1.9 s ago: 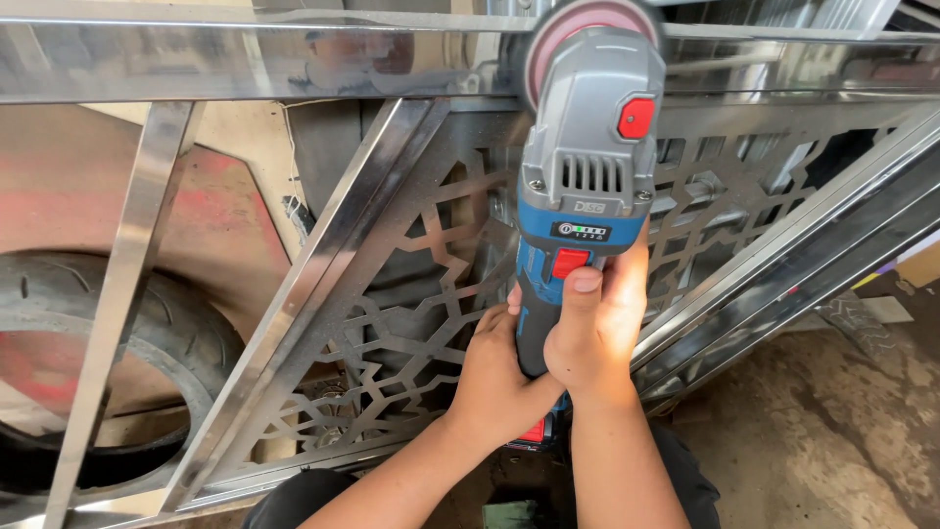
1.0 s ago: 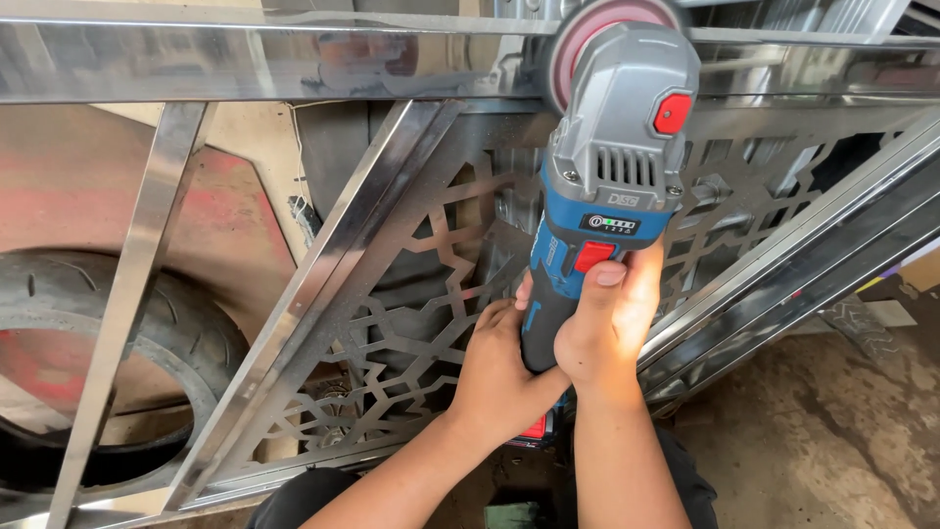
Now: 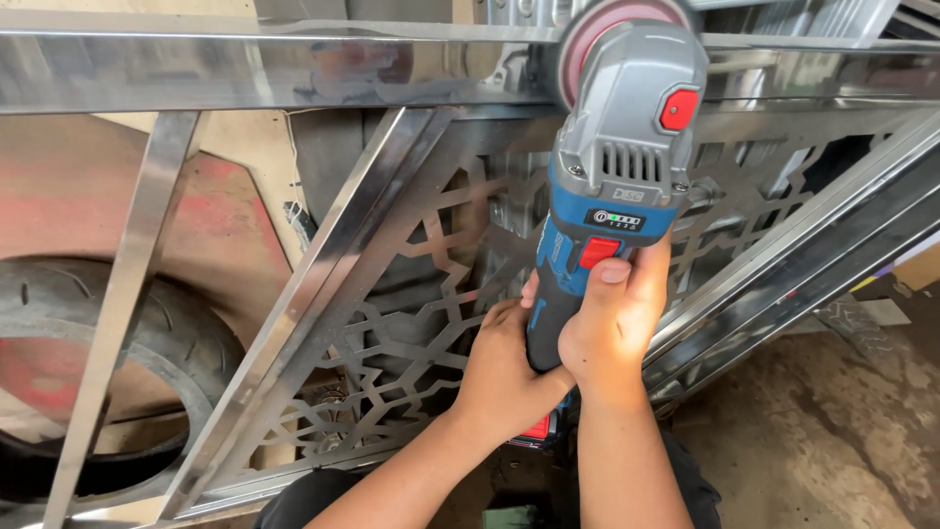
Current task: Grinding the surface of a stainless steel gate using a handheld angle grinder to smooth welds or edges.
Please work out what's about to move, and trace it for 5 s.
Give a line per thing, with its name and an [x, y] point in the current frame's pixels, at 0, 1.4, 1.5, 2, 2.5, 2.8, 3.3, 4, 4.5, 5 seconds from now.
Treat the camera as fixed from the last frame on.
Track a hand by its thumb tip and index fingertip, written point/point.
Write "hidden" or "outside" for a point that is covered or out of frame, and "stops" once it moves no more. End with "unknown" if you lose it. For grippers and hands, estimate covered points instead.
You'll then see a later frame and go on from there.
blue and gray cordless angle grinder: [613, 220] [676, 228] [660, 233] [634, 239] [631, 234] [609, 241] [658, 228] [599, 251] [646, 242] [595, 256]
left hand: [575, 360]/[562, 326] [567, 434]/[523, 316] [566, 434]/[518, 320] [563, 432]/[519, 317] [562, 436]/[514, 322] [559, 438]/[508, 326] [572, 436]/[525, 320] [565, 444]/[507, 333] [577, 438]/[526, 328] [561, 443]/[505, 332]
right hand: [614, 263]/[607, 198] [674, 242]/[595, 227] [658, 242]/[583, 228] [632, 247]/[581, 222] [631, 241]/[567, 225] [611, 242]/[548, 230] [659, 232]/[582, 234] [603, 251]/[553, 264] [648, 248]/[591, 235] [594, 261]/[559, 258]

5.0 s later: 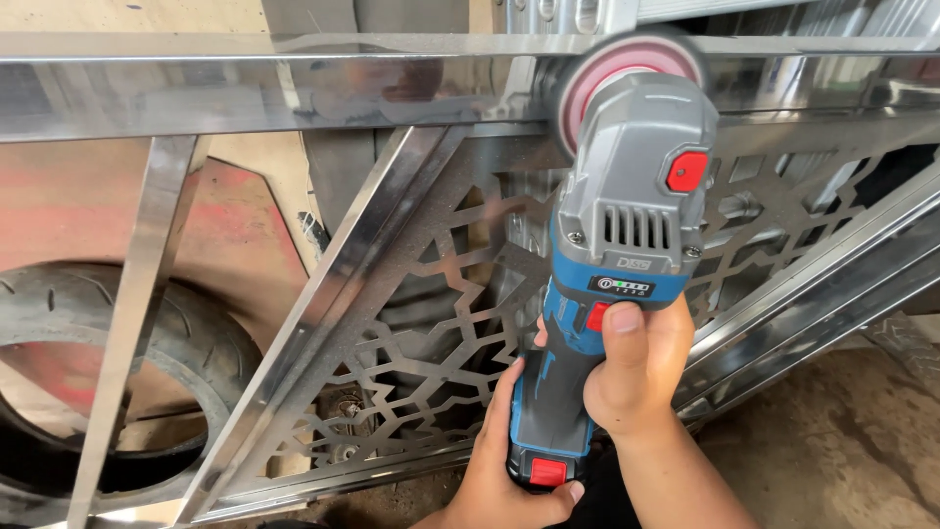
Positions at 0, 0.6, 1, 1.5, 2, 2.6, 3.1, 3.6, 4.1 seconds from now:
blue and gray cordless angle grinder: [618, 287] [548, 289] [505, 293] [531, 294] [480, 300] [466, 301] [532, 282] [445, 292] [545, 267]
left hand: [578, 484]/[520, 359] [538, 488]/[478, 363] [519, 488]/[459, 365] [529, 489]/[475, 366] [506, 485]/[446, 367] [501, 483]/[435, 366] [498, 482]/[453, 359] [461, 464]/[409, 369] [489, 446]/[457, 353]
right hand: [617, 305]/[579, 292] [540, 313]/[520, 296] [503, 332]/[492, 277] [532, 332]/[515, 284] [475, 335]/[469, 283] [458, 336]/[454, 288] [516, 317]/[504, 263] [428, 332]/[425, 275] [533, 301]/[504, 272]

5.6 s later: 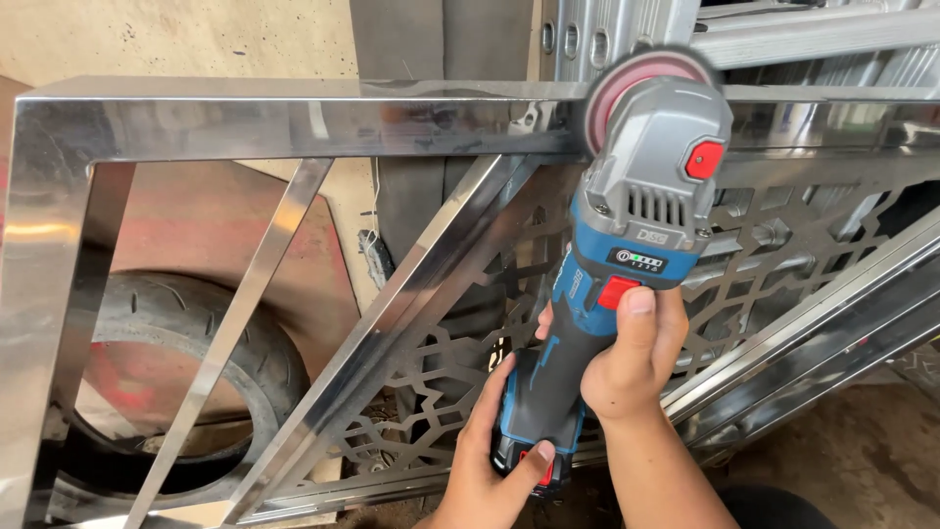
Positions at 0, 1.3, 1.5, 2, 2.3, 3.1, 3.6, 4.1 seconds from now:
blue and gray cordless angle grinder: [632, 264] [502, 271] [573, 261] [516, 265] [467, 275] [619, 249] [508, 258] [488, 258]
left hand: [548, 436]/[514, 355] [481, 440]/[452, 363] [509, 431]/[483, 353] [479, 435]/[455, 358] [463, 440]/[432, 365] [541, 425]/[506, 344] [484, 435]/[451, 357] [476, 440]/[445, 361]
right hand: [633, 289]/[587, 258] [501, 307]/[489, 262] [571, 296]/[549, 264] [509, 305]/[493, 262] [465, 310]/[458, 265] [625, 276]/[576, 243] [509, 293]/[493, 256] [489, 296]/[474, 260]

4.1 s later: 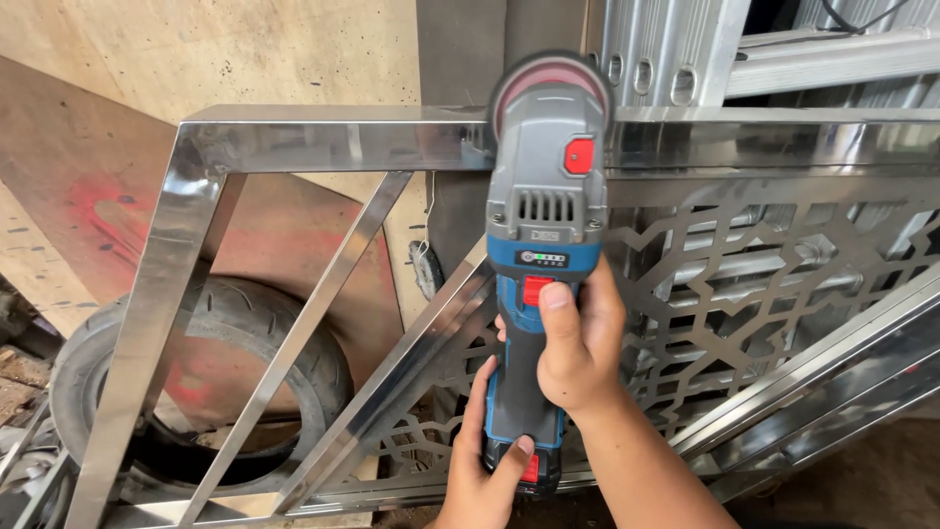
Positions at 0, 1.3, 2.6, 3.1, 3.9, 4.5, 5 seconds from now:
blue and gray cordless angle grinder: [542, 260] [510, 257] [553, 258] [493, 263] [494, 265] [571, 255] [483, 270]
left hand: [526, 429]/[494, 358] [515, 432]/[481, 359] [536, 437]/[503, 362] [509, 441]/[480, 367] [511, 434]/[483, 360] [531, 431]/[504, 356] [509, 435]/[476, 365]
right hand: [551, 287]/[534, 259] [525, 288]/[512, 243] [559, 286]/[545, 263] [505, 294]/[498, 259] [508, 296]/[500, 257] [572, 288]/[557, 266] [498, 297]/[486, 255]

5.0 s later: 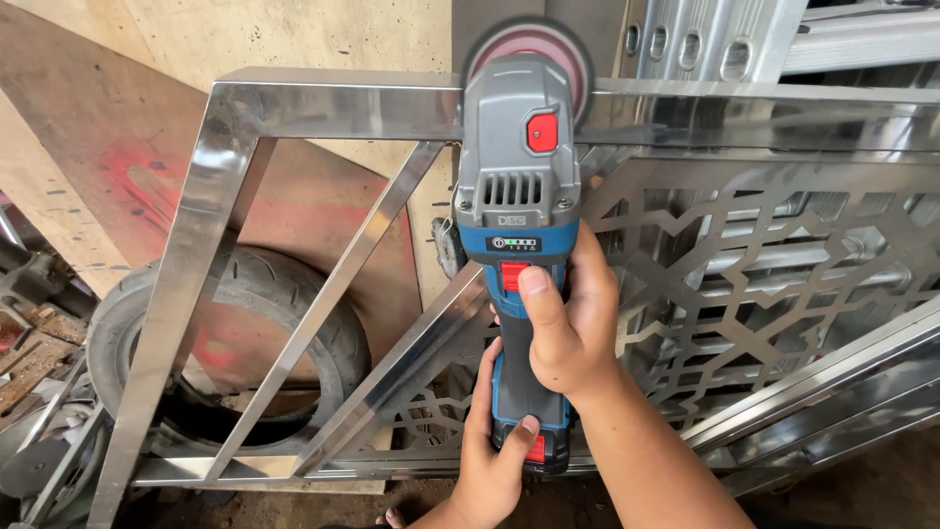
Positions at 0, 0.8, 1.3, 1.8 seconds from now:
blue and gray cordless angle grinder: [514, 244] [609, 236] [612, 241] [712, 235]
left hand: [531, 412]/[499, 342] [574, 411]/[544, 338] [570, 409]/[541, 337] [617, 405]/[593, 330]
right hand: [533, 270]/[520, 227] [624, 265]/[604, 233] [627, 268]/[607, 242] [726, 263]/[690, 245]

